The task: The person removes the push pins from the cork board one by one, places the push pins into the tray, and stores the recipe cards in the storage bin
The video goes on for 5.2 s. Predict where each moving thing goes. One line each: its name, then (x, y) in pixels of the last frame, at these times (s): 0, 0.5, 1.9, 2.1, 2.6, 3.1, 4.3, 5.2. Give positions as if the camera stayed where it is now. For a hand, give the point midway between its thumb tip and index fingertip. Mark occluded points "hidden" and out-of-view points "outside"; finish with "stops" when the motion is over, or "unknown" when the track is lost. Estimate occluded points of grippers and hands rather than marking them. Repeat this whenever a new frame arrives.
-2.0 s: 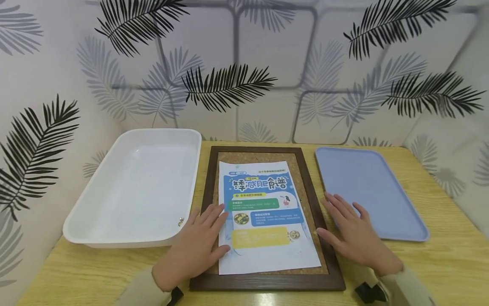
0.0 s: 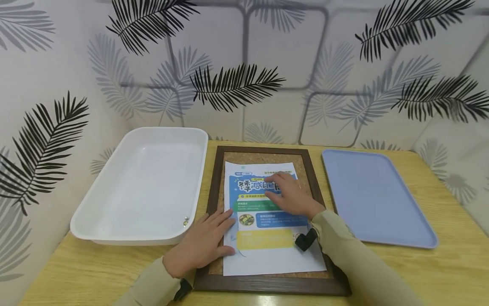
right hand: (264, 184) (255, 177) (244, 166) stops

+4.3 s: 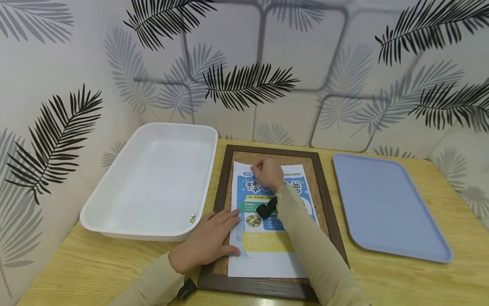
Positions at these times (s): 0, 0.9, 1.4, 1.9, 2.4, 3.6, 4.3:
right hand: (253, 167) (254, 167) (254, 167) (255, 168) (255, 168) (279, 174) (313, 180)

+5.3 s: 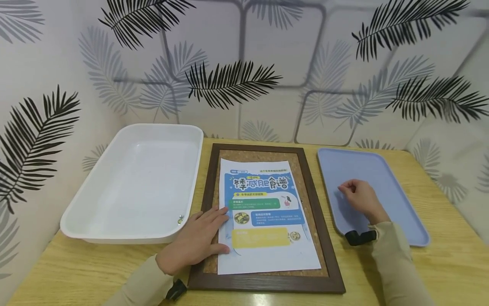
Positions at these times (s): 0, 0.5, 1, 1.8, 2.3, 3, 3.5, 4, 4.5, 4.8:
right hand: (334, 186) (338, 185) (336, 185) (316, 189) (303, 193) (298, 196) (295, 199) stops

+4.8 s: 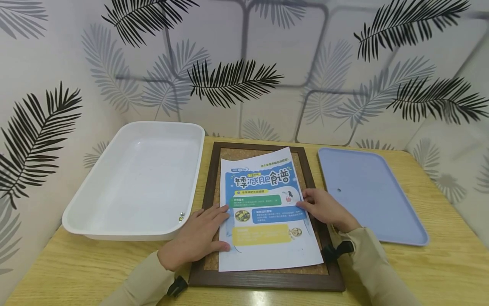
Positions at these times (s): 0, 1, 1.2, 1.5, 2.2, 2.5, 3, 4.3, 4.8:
colorful printed recipe card: (263, 208) (263, 202) (263, 201) (264, 200) (267, 202) (263, 204) (233, 195) (145, 173) (144, 170)
left hand: (233, 224) (231, 207) (228, 200) (224, 197) (232, 207) (227, 206) (195, 196) unknown
right hand: (294, 200) (295, 196) (294, 195) (296, 194) (299, 194) (297, 194) (271, 188) (194, 171) (188, 166)

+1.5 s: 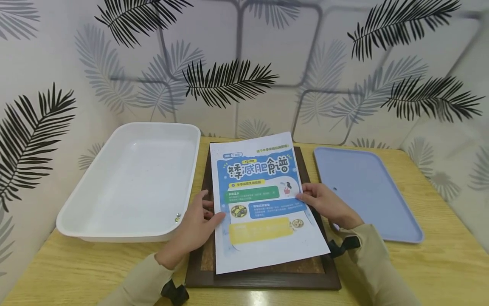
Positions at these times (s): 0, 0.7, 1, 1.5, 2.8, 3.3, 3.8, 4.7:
colorful printed recipe card: (260, 200) (263, 201) (259, 204) (229, 195) (140, 174) (140, 171) (142, 172) (146, 186)
left hand: (220, 197) (228, 207) (223, 206) (191, 197) unknown
right hand: (292, 193) (295, 193) (292, 194) (267, 188) (190, 171) (184, 166) stops

